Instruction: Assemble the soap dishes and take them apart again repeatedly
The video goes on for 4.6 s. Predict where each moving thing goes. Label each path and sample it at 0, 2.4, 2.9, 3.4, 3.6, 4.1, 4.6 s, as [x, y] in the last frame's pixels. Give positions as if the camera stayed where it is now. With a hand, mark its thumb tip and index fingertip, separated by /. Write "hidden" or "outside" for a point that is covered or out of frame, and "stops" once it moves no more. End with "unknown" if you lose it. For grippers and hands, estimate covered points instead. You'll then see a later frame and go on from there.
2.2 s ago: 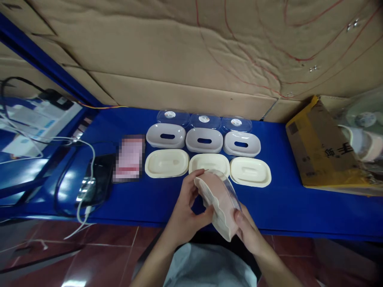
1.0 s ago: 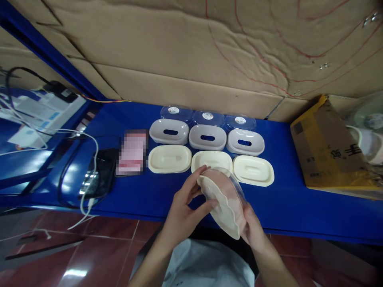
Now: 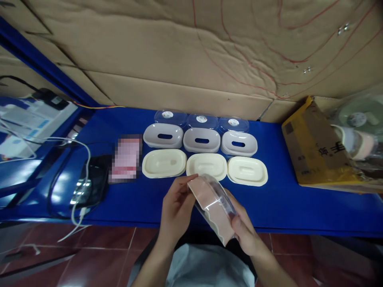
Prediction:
pink soap dish shell: [211, 210] [198, 220] [197, 214] [201, 219] [202, 219] [202, 217] [196, 210]
clear plastic lid: [217, 198] [199, 202] [197, 197] [203, 203] [210, 205] [210, 208] [271, 125]
clear plastic bag: [358, 118] [359, 131] [357, 125] [354, 113] [367, 116] stops
left hand: [200, 188]/[197, 179] [189, 220]/[175, 200] [188, 217]/[174, 194] [190, 217]/[181, 191] [194, 215]/[186, 182] [203, 225]/[190, 185] [183, 217]/[181, 179]
right hand: [233, 216]/[218, 187] [327, 98]/[331, 111] unknown

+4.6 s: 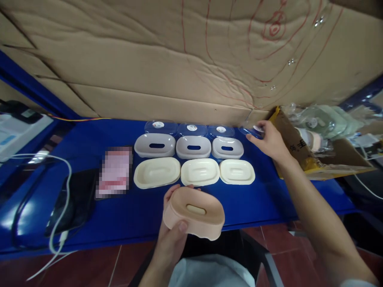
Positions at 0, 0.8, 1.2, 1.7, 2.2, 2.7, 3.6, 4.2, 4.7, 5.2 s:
pink soap dish shell: [195, 213] [197, 211] [203, 211] [204, 207] [205, 208] [204, 206] [202, 204] [200, 209] [200, 206] [226, 190]
cream soap dish tray: hidden hidden hidden hidden hidden hidden hidden [189, 216] [188, 216] [197, 215]
left hand: [185, 219]/[178, 186] [178, 222]/[182, 184] [192, 234]/[188, 185] [204, 234]/[189, 183] [196, 233]/[189, 184] [197, 229]/[191, 186] [209, 232]/[193, 182] [203, 215]/[199, 190] [208, 228]/[198, 186] [196, 240]/[187, 189]
right hand: [247, 137]/[254, 125] [245, 140]/[243, 130] [245, 147]/[242, 134] [207, 245]/[200, 195] [203, 244]/[202, 196] [205, 249]/[203, 201] [208, 230]/[207, 192] [211, 232]/[204, 195] [206, 234]/[204, 196] [236, 214]/[226, 186]

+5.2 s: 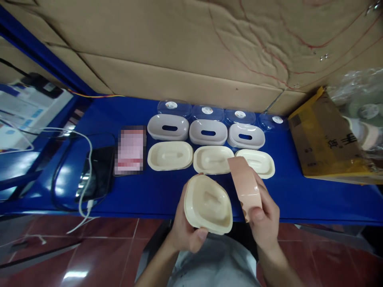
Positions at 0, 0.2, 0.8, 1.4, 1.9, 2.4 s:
pink soap dish shell: [245, 187] [282, 158] [292, 137] [292, 142] [281, 140] [289, 140]
cream soap dish tray: [208, 205] [210, 203] [219, 199] [219, 199] [219, 198] [231, 201]
left hand: [208, 231]/[198, 176] [210, 225]/[195, 171] [219, 223]/[200, 175] [221, 223]/[203, 175] [220, 220]/[203, 175] [229, 227]/[209, 178]
right hand: [252, 211]/[242, 178] [275, 177]/[292, 151] [287, 147]/[292, 129] [292, 154]/[290, 134] [281, 152]/[275, 135] [260, 202]/[258, 156]

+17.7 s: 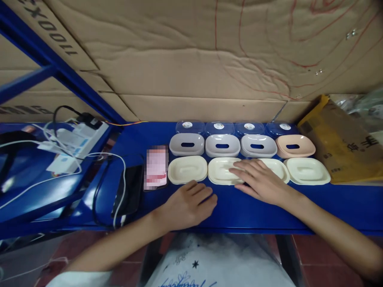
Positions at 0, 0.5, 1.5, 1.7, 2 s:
gray soap dish shell: [187, 144] [187, 144] [226, 144] [243, 170] [231, 165]
cream soap dish tray: [188, 170] [188, 168] [189, 169] [188, 169] [188, 182]
left hand: [213, 199]/[214, 197] [187, 179]/[190, 165] [190, 183]/[196, 156] [189, 182]/[195, 157] [187, 196]/[192, 169]
right hand: [235, 182]/[227, 170] [224, 172]/[216, 159] [233, 163]/[227, 143] [259, 180]/[242, 165] [242, 176]/[233, 163]

